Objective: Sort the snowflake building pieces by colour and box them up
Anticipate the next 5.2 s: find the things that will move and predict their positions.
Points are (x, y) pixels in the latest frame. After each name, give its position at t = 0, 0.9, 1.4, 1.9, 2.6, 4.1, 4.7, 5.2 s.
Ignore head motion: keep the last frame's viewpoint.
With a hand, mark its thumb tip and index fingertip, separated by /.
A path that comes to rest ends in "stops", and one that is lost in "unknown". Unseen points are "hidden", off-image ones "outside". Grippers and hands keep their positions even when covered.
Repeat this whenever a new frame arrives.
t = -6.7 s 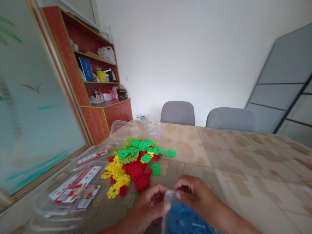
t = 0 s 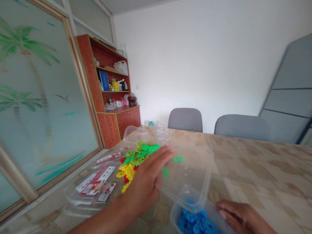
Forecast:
small clear plastic box: hidden (199, 209) (165, 196) (131, 135) (134, 137) (188, 139) (183, 138) (183, 138)
clear plastic lid: (184, 175) (93, 187) stops
bunch of blue snowflake pieces: hidden (196, 215) (162, 199) (131, 135) (143, 152) (146, 151) stops
pile of multicoloured snowflake pieces: (137, 161) (137, 161) (137, 161) (137, 161) (137, 161) (137, 161) (137, 161) (144, 159)
left hand: (159, 171)/(174, 155) (87, 190)/(94, 176) (148, 171)/(161, 174) (126, 134)/(125, 123) (132, 148)/(137, 132) (134, 153)/(135, 147) (135, 149)/(135, 146) (137, 151)/(137, 154)

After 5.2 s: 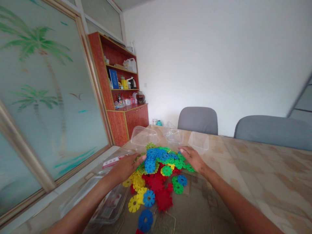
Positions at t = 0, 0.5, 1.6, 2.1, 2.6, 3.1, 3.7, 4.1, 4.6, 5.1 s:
pile of multicoloured snowflake pieces: (157, 177) (158, 178) (196, 210) (198, 215) (178, 197) (167, 191) (182, 198) (171, 195) (175, 196) (199, 212)
left hand: (146, 157)/(146, 159) (154, 166)/(152, 157) outside/(244, 232) outside/(171, 212) (179, 223)/(180, 195) (149, 179)/(146, 167) (162, 194)/(164, 184) (140, 176)/(136, 170) (152, 190)/(149, 173) (178, 233)/(193, 202)
right hand: (181, 150)/(177, 151) (163, 155)/(162, 151) (252, 220)/(235, 204) (246, 197)/(233, 197) (173, 163)/(170, 159) (155, 162)/(155, 153) (172, 163)/(176, 169) (139, 165)/(139, 158) (154, 171)/(150, 165) (197, 211)/(185, 200)

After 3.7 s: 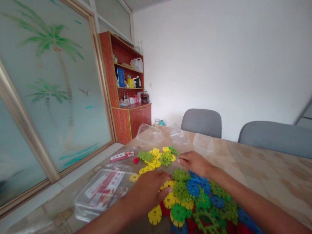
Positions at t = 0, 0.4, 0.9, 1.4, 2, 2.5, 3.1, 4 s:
pile of multicoloured snowflake pieces: (188, 195) (176, 193) (180, 194) (204, 210) (213, 211) (192, 204) (210, 218) (235, 233)
left hand: (168, 190)/(169, 181) (146, 172)/(142, 166) (157, 186)/(154, 170) (183, 228)/(198, 200) outside/(186, 201) outside/(162, 182) (175, 223)/(187, 181) (213, 219)/(212, 176)
right hand: (177, 162)/(181, 168) (145, 161)/(144, 155) (159, 169)/(155, 163) (201, 208)/(190, 197) (198, 172)/(193, 171) (161, 160)/(160, 155) (195, 184)/(186, 173) (212, 188)/(197, 178)

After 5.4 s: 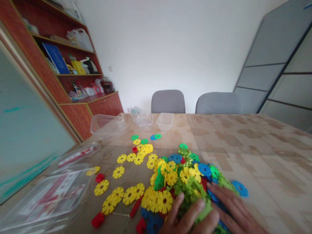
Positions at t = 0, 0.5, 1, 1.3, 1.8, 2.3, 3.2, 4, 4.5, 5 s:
pile of multicoloured snowflake pieces: hidden (170, 185) (164, 179) (165, 178) (164, 179) (169, 173) (168, 174) (189, 177) (194, 184) (184, 182)

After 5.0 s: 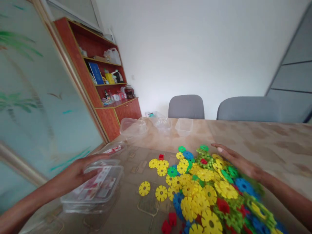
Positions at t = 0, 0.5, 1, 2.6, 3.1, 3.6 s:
clear plastic lid: (93, 183) (103, 191) (130, 158) stops
pile of multicoloured snowflake pieces: (207, 194) (198, 191) (202, 193) (202, 198) (204, 198) (195, 187)
left hand: (104, 169)/(111, 158) (94, 211)/(107, 174) (137, 168)/(140, 157) (166, 168)/(167, 158) (183, 178)/(186, 170) (189, 159)/(190, 151)
right hand: (217, 151)/(211, 147) (197, 167)/(188, 164) (224, 164)/(213, 161) unknown

